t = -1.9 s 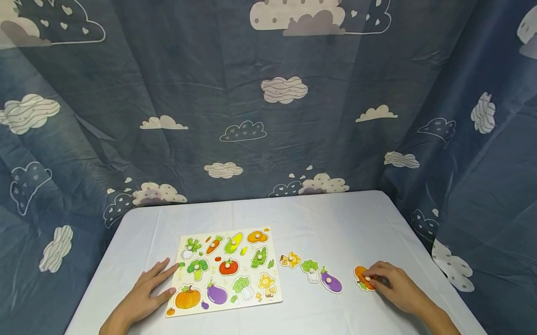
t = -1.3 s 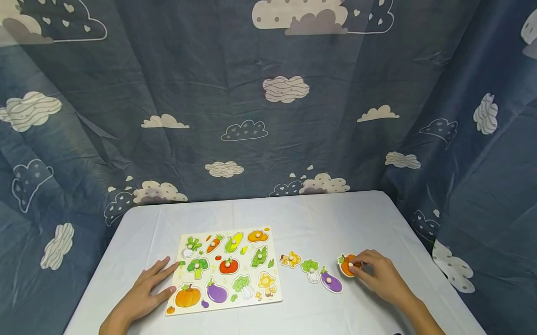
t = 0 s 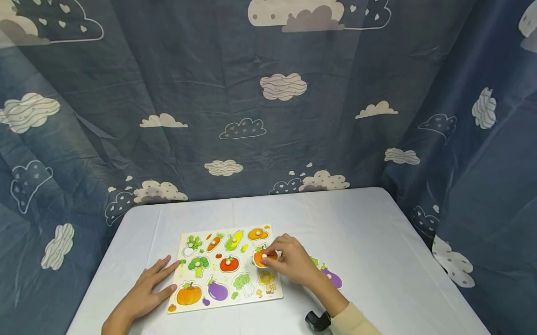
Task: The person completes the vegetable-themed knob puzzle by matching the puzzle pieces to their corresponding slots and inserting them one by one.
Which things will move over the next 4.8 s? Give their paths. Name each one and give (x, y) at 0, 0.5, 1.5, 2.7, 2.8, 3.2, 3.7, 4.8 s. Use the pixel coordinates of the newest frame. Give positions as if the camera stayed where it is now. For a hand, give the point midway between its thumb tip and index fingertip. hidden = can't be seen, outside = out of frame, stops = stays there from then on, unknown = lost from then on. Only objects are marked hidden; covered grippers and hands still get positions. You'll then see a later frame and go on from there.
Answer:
orange pumpkin puzzle piece: (263, 258) (235, 270) (204, 289) (188, 294) stops
right hand: (270, 256) (242, 270) (211, 286) (197, 291) (196, 292) (194, 292) (194, 292) (244, 267)

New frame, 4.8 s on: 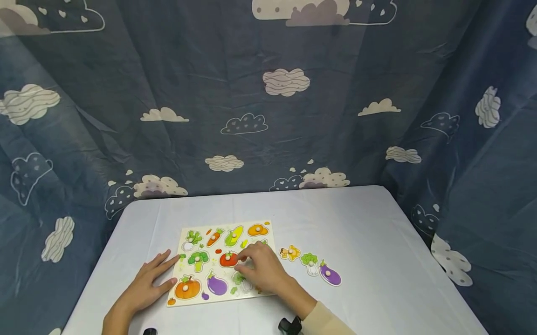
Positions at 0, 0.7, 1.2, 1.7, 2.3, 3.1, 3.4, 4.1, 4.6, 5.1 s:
purple eggplant puzzle piece: (331, 274) (331, 274) (331, 274) (331, 274) (331, 274) (330, 274) (331, 274) (329, 264) (307, 252) (288, 251)
right hand: (244, 263) (293, 251) (315, 252) (328, 258) (328, 268) (332, 274) (333, 274) (333, 264) (312, 252) (293, 252)

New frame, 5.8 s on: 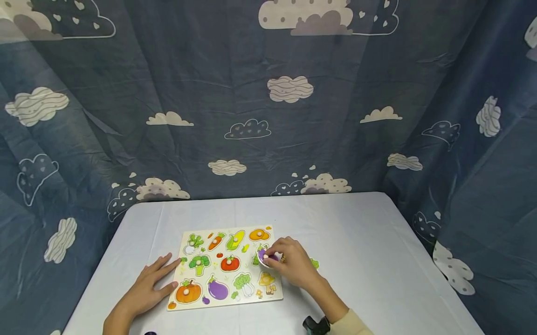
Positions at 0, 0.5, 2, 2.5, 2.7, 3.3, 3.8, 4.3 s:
purple eggplant puzzle piece: (267, 258) (253, 261) (218, 286) stops
right hand: (272, 257) (257, 261) (223, 286) (220, 286) (221, 286) (222, 285) (241, 270) (266, 259)

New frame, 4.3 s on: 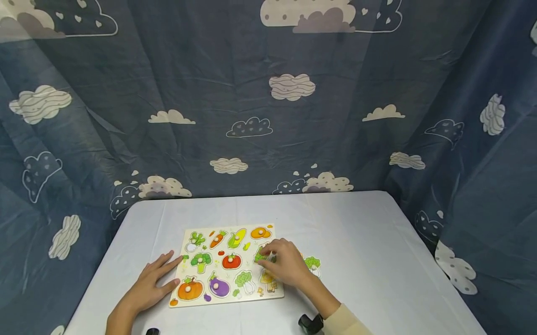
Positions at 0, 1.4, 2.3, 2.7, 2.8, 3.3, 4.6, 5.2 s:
green and white cabbage puzzle piece: (313, 267) (313, 267) (313, 267) (313, 267) (313, 267) (313, 268) (299, 250) (279, 252)
right hand: (267, 257) (327, 256) (325, 268) (321, 268) (320, 268) (320, 268) (307, 250) (288, 251)

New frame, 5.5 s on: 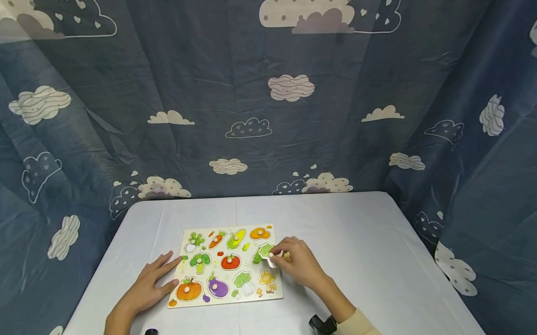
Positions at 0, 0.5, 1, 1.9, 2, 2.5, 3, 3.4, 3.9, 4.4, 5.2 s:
green and white cabbage puzzle piece: (268, 255) (257, 263) (245, 279) stops
right hand: (278, 255) (265, 263) (253, 277) (252, 282) (252, 282) (253, 277) (265, 261) (278, 253) (292, 249) (301, 250) (299, 255)

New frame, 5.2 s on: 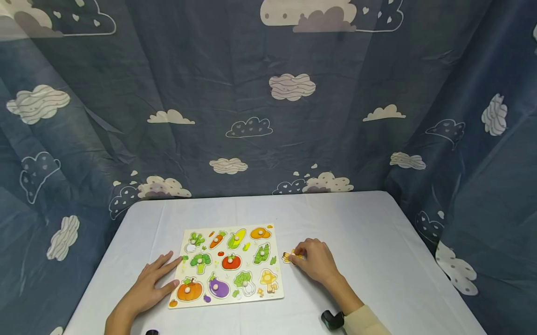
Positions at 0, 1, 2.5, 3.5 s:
yellow mushroom puzzle piece: (293, 257) (299, 252) (270, 274) hidden
right hand: (300, 255) (305, 250) (276, 270) unknown

